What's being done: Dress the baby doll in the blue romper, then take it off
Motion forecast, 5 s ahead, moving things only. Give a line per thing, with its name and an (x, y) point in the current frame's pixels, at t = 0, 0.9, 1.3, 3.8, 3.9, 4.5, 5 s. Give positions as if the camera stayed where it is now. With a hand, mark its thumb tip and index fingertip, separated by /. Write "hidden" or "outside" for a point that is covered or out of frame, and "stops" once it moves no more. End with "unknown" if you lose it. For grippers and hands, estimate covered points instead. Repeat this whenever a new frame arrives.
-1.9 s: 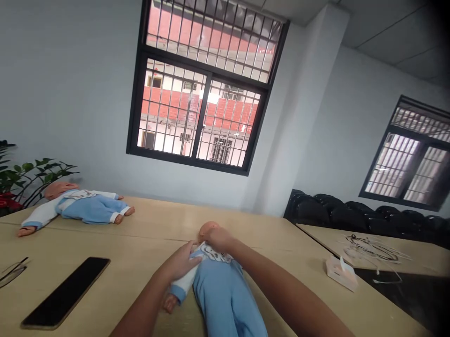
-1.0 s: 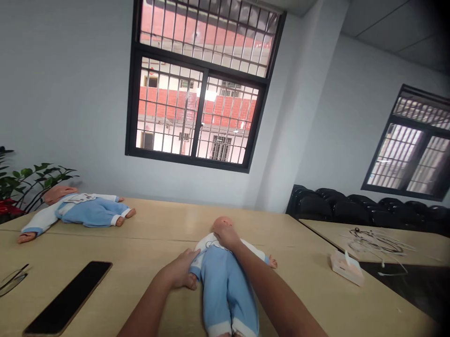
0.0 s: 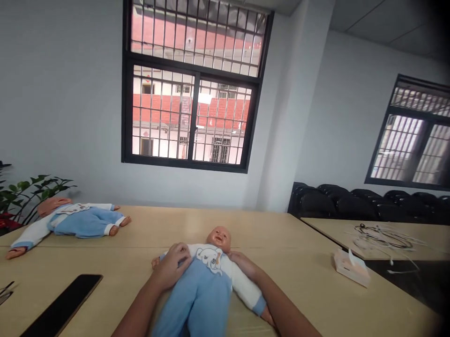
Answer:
baby doll in white bodysuit: (206, 273) (213, 274) (204, 267) (197, 259) stops
blue romper: (200, 292) (206, 298) (205, 286) hidden (248, 247) (194, 242) (205, 309)
left hand: (191, 255)/(192, 260) (230, 248)/(227, 252) (215, 243)/(212, 241) (229, 253)/(229, 228) (249, 254)/(245, 226) (186, 209)/(185, 205) (171, 296)/(187, 292)
right hand: (225, 257)/(220, 260) (235, 258)/(238, 266) (234, 260)/(243, 271) unknown

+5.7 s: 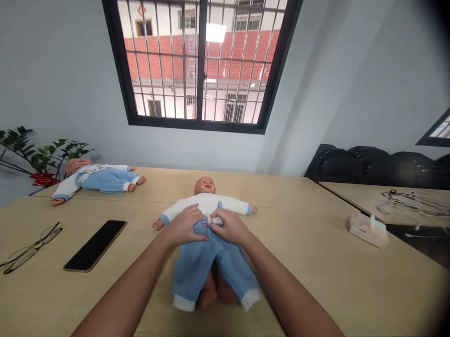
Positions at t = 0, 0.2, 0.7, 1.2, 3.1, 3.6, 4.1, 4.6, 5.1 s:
baby doll in white bodysuit: (208, 217) (208, 217) (208, 217) (208, 217) (205, 220) (205, 205) (211, 205) stops
blue romper: (211, 251) (211, 255) (211, 242) (217, 236) (243, 286) (239, 278) (230, 257) (218, 257) (215, 251)
left hand: (207, 242)/(208, 220) (207, 229)/(204, 228) (202, 217)/(203, 219) (204, 219)/(208, 219) (224, 301)/(220, 283) (220, 298)/(218, 285) (202, 242)/(209, 233) (201, 223)/(204, 223) (203, 228)/(205, 211)
right hand: (209, 226)/(211, 222) (207, 243)/(206, 231) (214, 237)/(205, 220) (219, 227)/(211, 217) (187, 254)/(205, 246) (202, 198)/(197, 205) (213, 216)/(216, 204) unknown

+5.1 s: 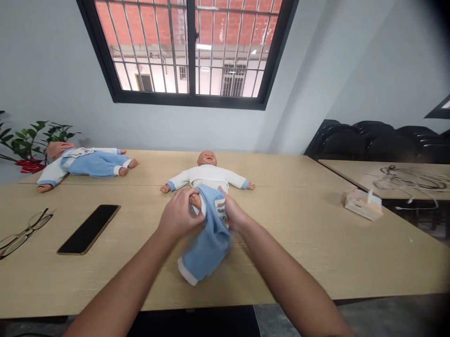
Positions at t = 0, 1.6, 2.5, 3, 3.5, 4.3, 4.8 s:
blue romper: (210, 230) (213, 213) (216, 211) (216, 211) (218, 213) (222, 222) (220, 216)
left hand: (197, 209)/(198, 192) (196, 235)/(183, 231) (217, 209)/(215, 199) (221, 219)/(219, 206) (218, 226)/(217, 209) (218, 231)/(217, 228) (216, 218)/(221, 202)
right hand: (216, 186)/(204, 197) (226, 184)/(225, 185) (227, 185)/(221, 184) (220, 191)/(216, 191) (224, 190)/(221, 189) (237, 182)/(232, 189) (219, 195)/(226, 178)

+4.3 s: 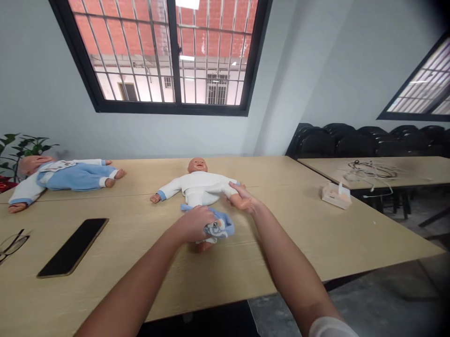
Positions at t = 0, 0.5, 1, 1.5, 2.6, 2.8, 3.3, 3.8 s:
blue romper: (215, 223) (213, 217) (216, 213) (217, 210) (216, 207) (215, 208) (214, 208) (213, 205)
left hand: (212, 232)/(210, 229) (208, 220)/(212, 203) (211, 211)/(214, 212) (211, 213)/(217, 199) (214, 211)/(216, 210) (202, 204)/(198, 201) (195, 201)/(193, 205) (199, 208)/(196, 206)
right hand: (226, 184)/(222, 191) (210, 197)/(216, 181) (213, 195)/(216, 185) unknown

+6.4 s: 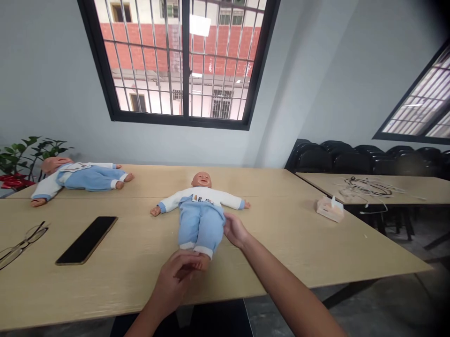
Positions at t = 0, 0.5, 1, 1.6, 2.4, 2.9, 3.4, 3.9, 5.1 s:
baby doll in white bodysuit: (202, 208) (205, 209) (206, 211) (205, 214) (205, 214) (204, 212) (205, 210) (209, 213) (210, 220)
blue romper: (201, 223) (205, 223) (205, 225) (206, 227) (205, 224) (207, 225) (206, 223) (209, 224) (211, 233)
left hand: (196, 267)/(199, 261) (197, 276)/(200, 274) (229, 287)/(231, 284) (189, 203)/(189, 203) (182, 203)/(182, 201) (179, 202)/(180, 199) (182, 202)/(182, 198) stops
right hand: (221, 212)/(216, 213) (223, 202)/(224, 206) unknown

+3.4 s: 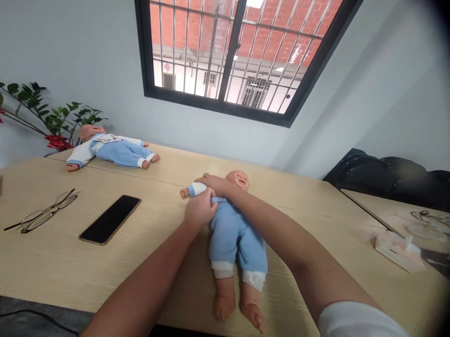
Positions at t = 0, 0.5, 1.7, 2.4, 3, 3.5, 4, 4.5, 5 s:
baby doll in white bodysuit: (233, 215) (241, 222) (245, 233) (245, 235) (244, 228) (243, 224) (239, 224) (236, 226) (254, 232)
blue romper: (236, 234) (243, 238) (245, 251) (245, 253) (243, 245) (242, 242) (238, 243) (241, 247) (246, 252)
left hand: (212, 202)/(212, 197) (215, 199)/(212, 198) (213, 202)/(214, 199) (215, 200)/(213, 198) (224, 208)/(229, 195) (200, 191)/(203, 191) (203, 207)/(199, 204) (207, 211)/(200, 207) (275, 232)/(275, 219)
right hand: (207, 189)/(199, 183) (234, 188)/(225, 180) (221, 204)/(218, 208) (220, 195)/(221, 199) (229, 183)/(232, 189) (243, 185)/(240, 192) (269, 221)/(267, 223) (269, 232)/(268, 232) (269, 235)/(280, 239)

